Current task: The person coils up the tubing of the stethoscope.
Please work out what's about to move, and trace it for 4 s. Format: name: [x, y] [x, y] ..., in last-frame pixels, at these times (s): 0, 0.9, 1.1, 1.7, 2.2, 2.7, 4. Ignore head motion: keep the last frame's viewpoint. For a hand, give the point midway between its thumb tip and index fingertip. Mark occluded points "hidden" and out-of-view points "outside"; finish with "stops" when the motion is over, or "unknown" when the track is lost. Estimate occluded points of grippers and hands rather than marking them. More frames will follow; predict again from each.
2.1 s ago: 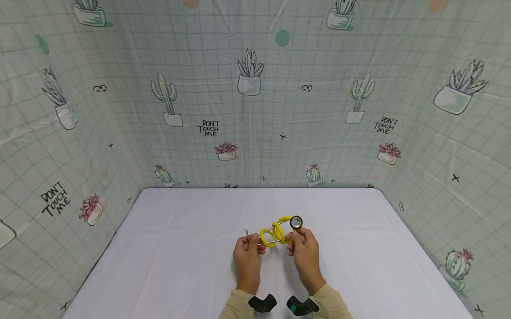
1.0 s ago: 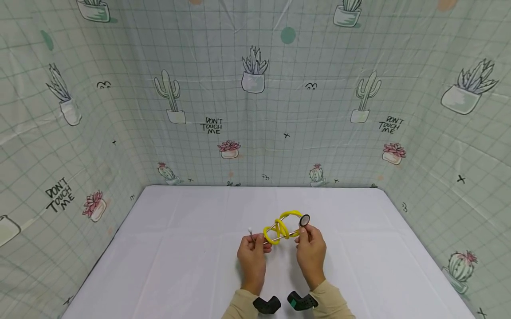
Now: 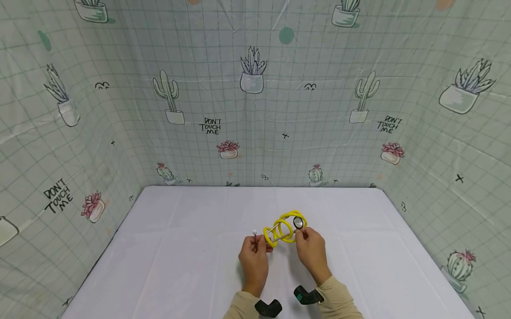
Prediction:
yellow stethoscope: [283, 229] [288, 231] [289, 230] [286, 232] [290, 235] [290, 236] [295, 240]
left hand: [265, 236] [272, 238] [273, 239] [269, 237] [272, 239] [272, 239] [277, 241]
right hand: [298, 231] [301, 231] [302, 232] [303, 225] [303, 227] [306, 227] [312, 230]

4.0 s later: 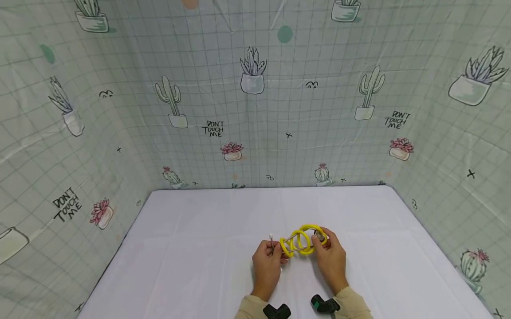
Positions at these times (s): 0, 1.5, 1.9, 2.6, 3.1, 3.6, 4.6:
yellow stethoscope: [300, 241] [305, 248] [304, 246] [302, 241] [299, 236] [295, 233] [295, 228]
left hand: [282, 242] [285, 246] [283, 247] [278, 239] [276, 232] [273, 230] [273, 223]

